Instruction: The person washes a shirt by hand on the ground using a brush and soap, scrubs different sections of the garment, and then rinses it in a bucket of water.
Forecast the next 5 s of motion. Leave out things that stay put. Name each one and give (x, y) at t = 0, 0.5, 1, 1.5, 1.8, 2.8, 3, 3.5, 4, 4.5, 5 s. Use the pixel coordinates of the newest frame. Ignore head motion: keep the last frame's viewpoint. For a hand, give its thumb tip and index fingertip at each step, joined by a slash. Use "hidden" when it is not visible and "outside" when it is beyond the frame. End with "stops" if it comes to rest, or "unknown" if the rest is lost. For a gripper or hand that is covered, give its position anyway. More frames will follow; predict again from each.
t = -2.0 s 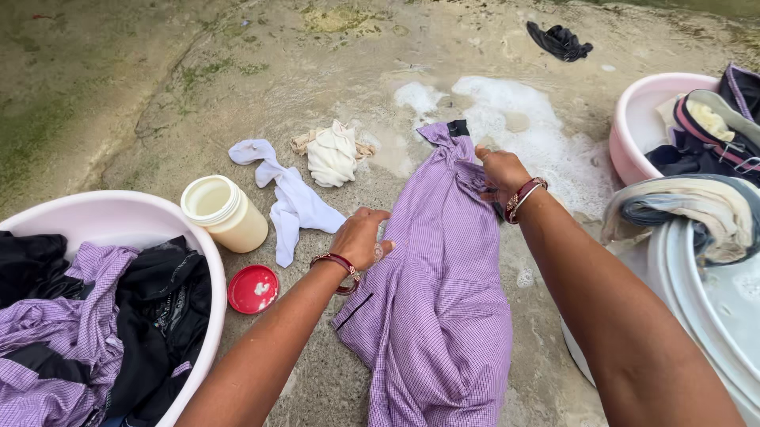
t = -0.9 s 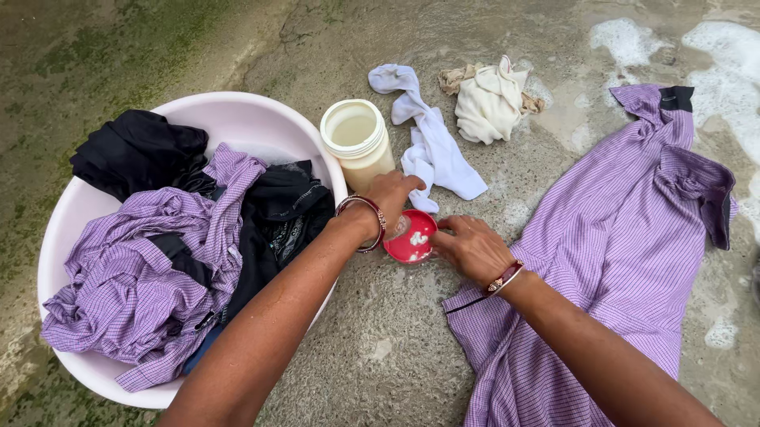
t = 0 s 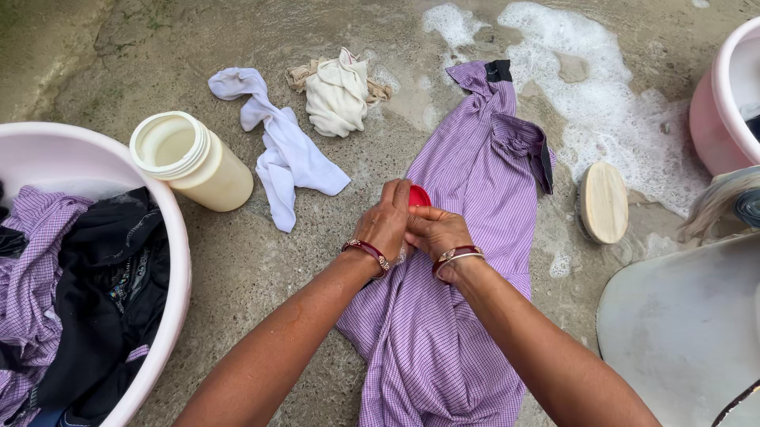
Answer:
purple checked shirt: (463, 237) (463, 237) (463, 237) (478, 211) (480, 206) (490, 201) (465, 220) (480, 201) (461, 189) (446, 221) (442, 212)
red plastic lid: (417, 199) (348, 205) (311, 228) (287, 229) stops
oval cream scrub brush: (603, 203) (603, 203) (603, 188) (483, 127) (511, 121) (424, 229) (475, 119) (477, 147) (428, 231) (455, 133) (458, 126)
left hand: (404, 241)/(404, 180) (359, 240)/(321, 179) (330, 263)/(294, 178) (425, 340)/(460, 310) (426, 340)/(457, 308) (432, 339)/(458, 311) (433, 346)/(457, 314) (435, 301)/(474, 266) (440, 325)/(455, 304) (420, 343)/(413, 328) (429, 324)/(428, 320)
right hand: (410, 220)/(408, 216) (525, 253)/(510, 243) (562, 206)/(619, 203) (462, 181)/(479, 136) (473, 181)/(493, 145) (414, 257)/(414, 213) (443, 171)/(460, 136) (462, 164)/(469, 145) (403, 289)/(397, 238) (437, 187)/(442, 146) (431, 171)/(447, 128)

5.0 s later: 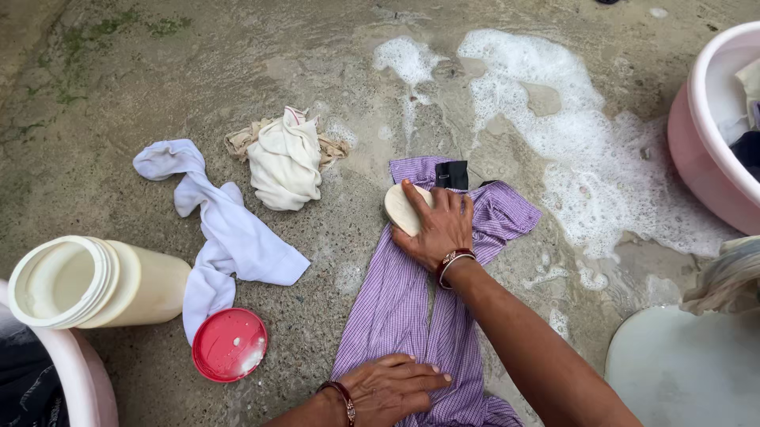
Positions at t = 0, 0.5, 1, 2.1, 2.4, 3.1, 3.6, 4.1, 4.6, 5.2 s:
purple checked shirt: (410, 308) (416, 312) (416, 319) (411, 314) (406, 310) (416, 313) (435, 397) (473, 398) (387, 349) (404, 335)
oval cream scrub brush: (412, 211) (449, 218) (433, 192) (403, 183) (387, 225) (446, 231) (437, 262) (558, 181) (544, 152) (470, 244)
left hand: (418, 416)/(417, 406) (421, 366)/(422, 354) (425, 419)/(424, 404) (423, 398)/(415, 394) (424, 392)/(433, 371) (429, 407)/(428, 387) (398, 394)/(360, 338) outside/(419, 388) outside/(446, 397) outside/(468, 412)
right hand: (395, 233)/(406, 182) (428, 230)/(459, 190) (409, 221)/(421, 170) (384, 208)/(395, 160) (372, 254)/(371, 202) (411, 213)/(447, 202) (415, 232)/(428, 220) (631, 123)/(551, 106) (575, 95)/(539, 123) (446, 264)/(465, 212)

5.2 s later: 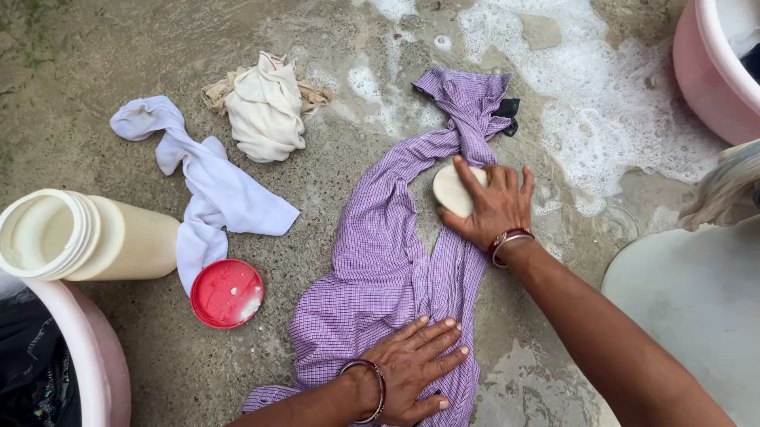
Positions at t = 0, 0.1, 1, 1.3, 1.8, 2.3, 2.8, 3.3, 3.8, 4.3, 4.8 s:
purple checked shirt: (398, 285) (397, 288) (398, 301) (428, 315) (417, 298) (421, 281) (440, 257) (415, 271) (445, 265) (437, 301) (451, 259)
oval cream scrub brush: (463, 191) (471, 168) (487, 202) (579, 225) (509, 174) (471, 196) (348, 327) (366, 185) (463, 181) (458, 195) (386, 337)
left hand: (443, 406)/(463, 354) (441, 405)/(459, 354) (443, 349)/(430, 347) outside/(584, 386) outside/(474, 396) (425, 388)/(438, 348) (418, 366)/(437, 341) (412, 395)/(433, 349) (456, 333)/(455, 304) (445, 406)/(455, 389) (434, 383)/(457, 356)
right hand: (439, 213)/(458, 159) (444, 186)/(472, 140) (464, 213)/(494, 173) (569, 195)/(589, 182) (478, 204)/(507, 157) (447, 214)/(478, 169) (344, 254)/(337, 193) (350, 212)/(353, 152) (439, 201)/(472, 156) (437, 221)/(457, 164) (391, 263)/(390, 199)

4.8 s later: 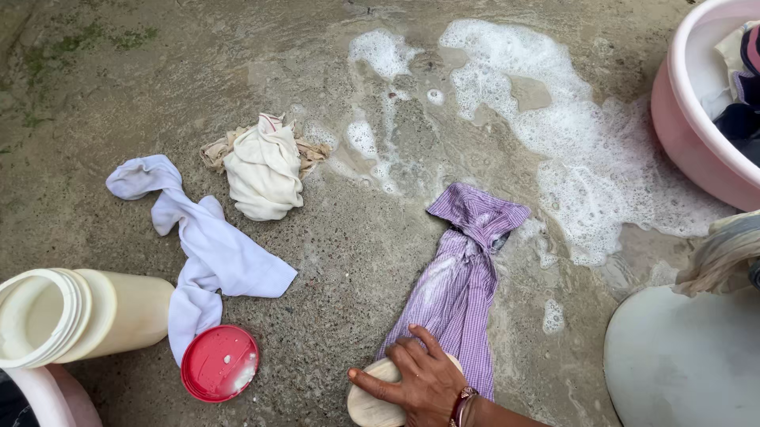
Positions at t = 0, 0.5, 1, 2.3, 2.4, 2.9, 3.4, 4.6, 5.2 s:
purple checked shirt: (451, 297) (441, 327) (426, 392) (453, 338) (453, 338) (425, 394) (421, 369) (466, 317) (414, 382)
oval cream scrub brush: (389, 391) (390, 361) (530, 320) (470, 213) (470, 233) (482, 262) (472, 234) (376, 311) (496, 264)
left hand: outside/(465, 401) (378, 378)/(379, 366) (411, 235)/(399, 247) (459, 361)/(463, 331) (405, 296)/(384, 259) (419, 250)/(424, 235) (418, 333)/(422, 291) (405, 412)/(426, 390) (396, 261)/(374, 242)
right hand: (391, 309)/(386, 243) (371, 400)/(358, 329) (514, 328)/(541, 267) (450, 226)/(470, 185) (452, 246)/(470, 198) (479, 227)/(463, 206) (447, 252)/(483, 198) (362, 344)/(351, 291) (470, 283)/(497, 238)

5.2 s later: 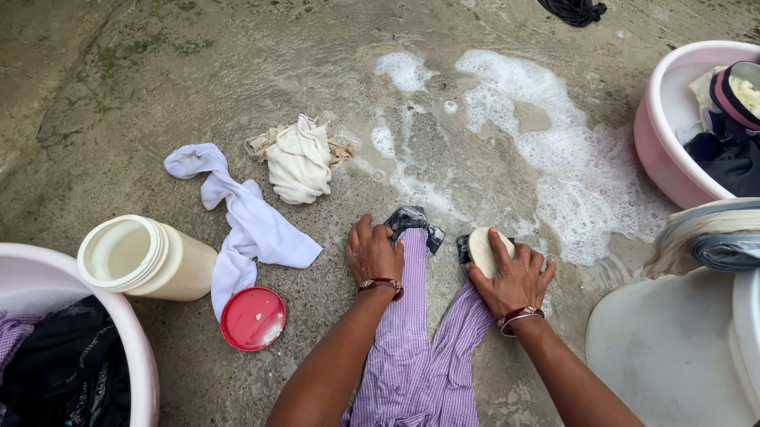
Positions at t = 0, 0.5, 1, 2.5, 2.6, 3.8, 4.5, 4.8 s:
purple checked shirt: (416, 350) (404, 346) (430, 343) (411, 359) (409, 361) (365, 320) (369, 302) (367, 296)
oval cream scrub brush: (492, 254) (494, 245) (427, 252) (437, 237) (423, 269) (436, 311) (441, 214) (449, 208)
left hand: (405, 246)/(387, 229) (394, 163)/(389, 155) (415, 380)/(437, 349) (389, 305)/(399, 284) (380, 292)/(384, 278) (420, 390)/(438, 366) (427, 375)/(443, 356) (429, 364)/(436, 351)
right hand: (468, 269)/(494, 232) (471, 263)/(495, 223) (413, 276)/(416, 231) (416, 257)/(433, 216) (412, 283)/(424, 237) (420, 338)/(416, 289) (423, 227)/(436, 196) (427, 227)/(439, 193)

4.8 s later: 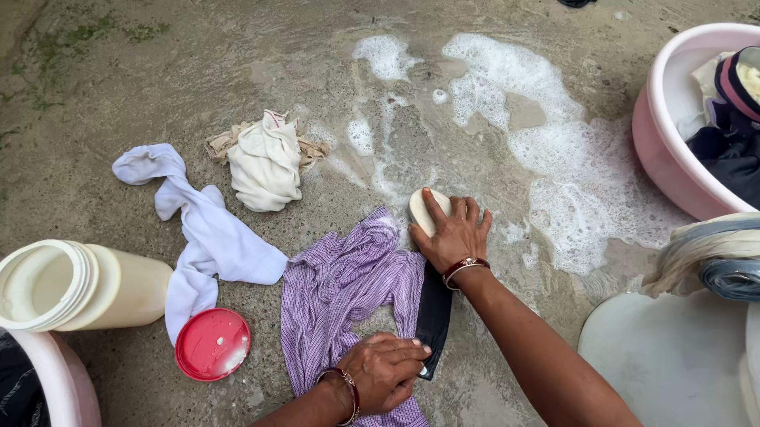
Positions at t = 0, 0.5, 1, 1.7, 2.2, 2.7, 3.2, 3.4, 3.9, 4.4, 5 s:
purple checked shirt: (344, 308) (353, 317) (368, 304) (355, 311) (348, 341) (334, 336) (339, 322) (326, 319) (335, 307) (352, 332) (360, 327)
oval cream scrub brush: (432, 213) (507, 268) (508, 260) (509, 255) (499, 253) (445, 195) (424, 225) (417, 256) (442, 192) (450, 263) (457, 264)
left hand: (409, 383)/(417, 369) (480, 205)/(477, 205) (422, 342)/(412, 312) (438, 283)/(449, 277) (432, 345)/(430, 333) (408, 406)/(430, 368) (405, 387)/(424, 375) (393, 391)/(415, 374) (398, 378)/(420, 362) (378, 238)/(377, 231) (381, 168)/(351, 162)
right hand: (409, 234)/(422, 197) (481, 279)/(507, 243) (481, 271)/(509, 236) (486, 274)/(511, 231) (478, 266)/(498, 230) (422, 219)/(433, 187) (404, 240)/(418, 205) (400, 280)/(404, 239) (417, 209)/(434, 175) (428, 283)/(444, 240) (432, 283)/(453, 239)

